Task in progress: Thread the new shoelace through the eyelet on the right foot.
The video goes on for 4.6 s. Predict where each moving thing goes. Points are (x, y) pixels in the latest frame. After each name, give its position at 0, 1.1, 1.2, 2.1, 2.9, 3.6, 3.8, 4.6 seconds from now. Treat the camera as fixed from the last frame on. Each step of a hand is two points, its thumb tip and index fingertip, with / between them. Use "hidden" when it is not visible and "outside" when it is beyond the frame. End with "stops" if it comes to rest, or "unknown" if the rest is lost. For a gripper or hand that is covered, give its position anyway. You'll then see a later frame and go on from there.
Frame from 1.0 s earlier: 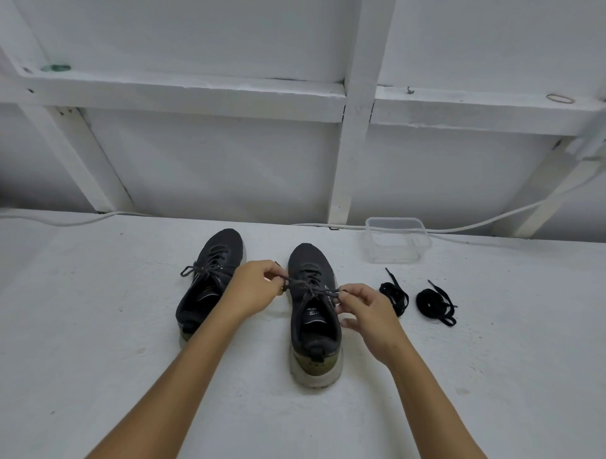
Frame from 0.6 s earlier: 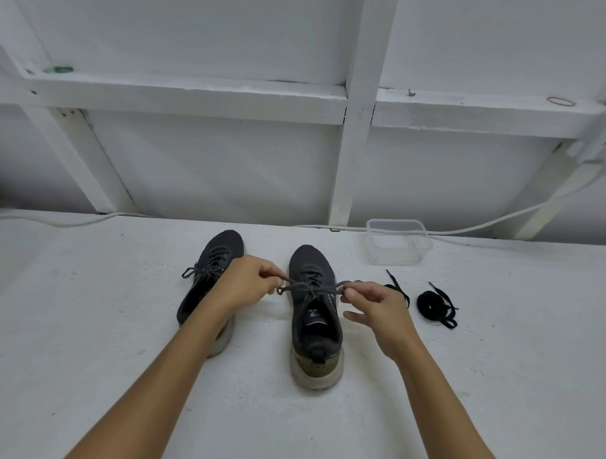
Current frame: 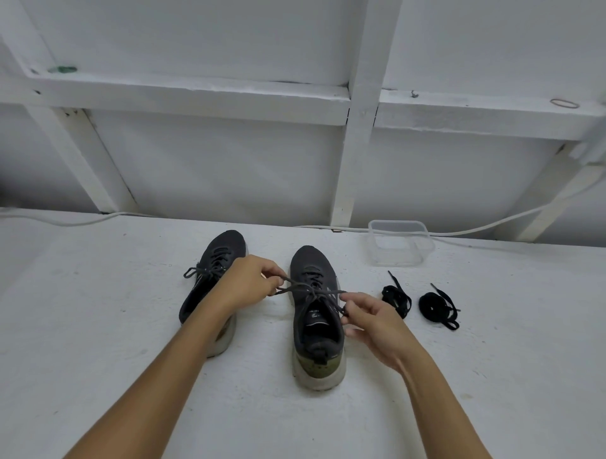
dark gray sneaker: (210, 284) (210, 284) (210, 284) (210, 284) (222, 278) (219, 286) (253, 279) (281, 262)
dark gray sneaker: (317, 316) (317, 316) (317, 316) (317, 316) (317, 316) (314, 305) (318, 287) (324, 265)
gray shoelace: (314, 290) (316, 290) (316, 289) (314, 293) (316, 291) (310, 287) (315, 269) (324, 247)
left hand: (281, 280)/(288, 280) (271, 280)/(279, 275) (270, 277)/(278, 273) (266, 279)/(270, 282) (244, 294)/(214, 259) (239, 326)/(205, 293) (267, 320)/(236, 281) (299, 302)/(273, 261)
right hand: (343, 305)/(336, 300) (353, 297)/(345, 304) (359, 294)/(350, 300) (368, 301)/(361, 310) (350, 307)/(359, 290) (290, 351)/(327, 301) (293, 323)/(327, 281) (301, 296)/(322, 264)

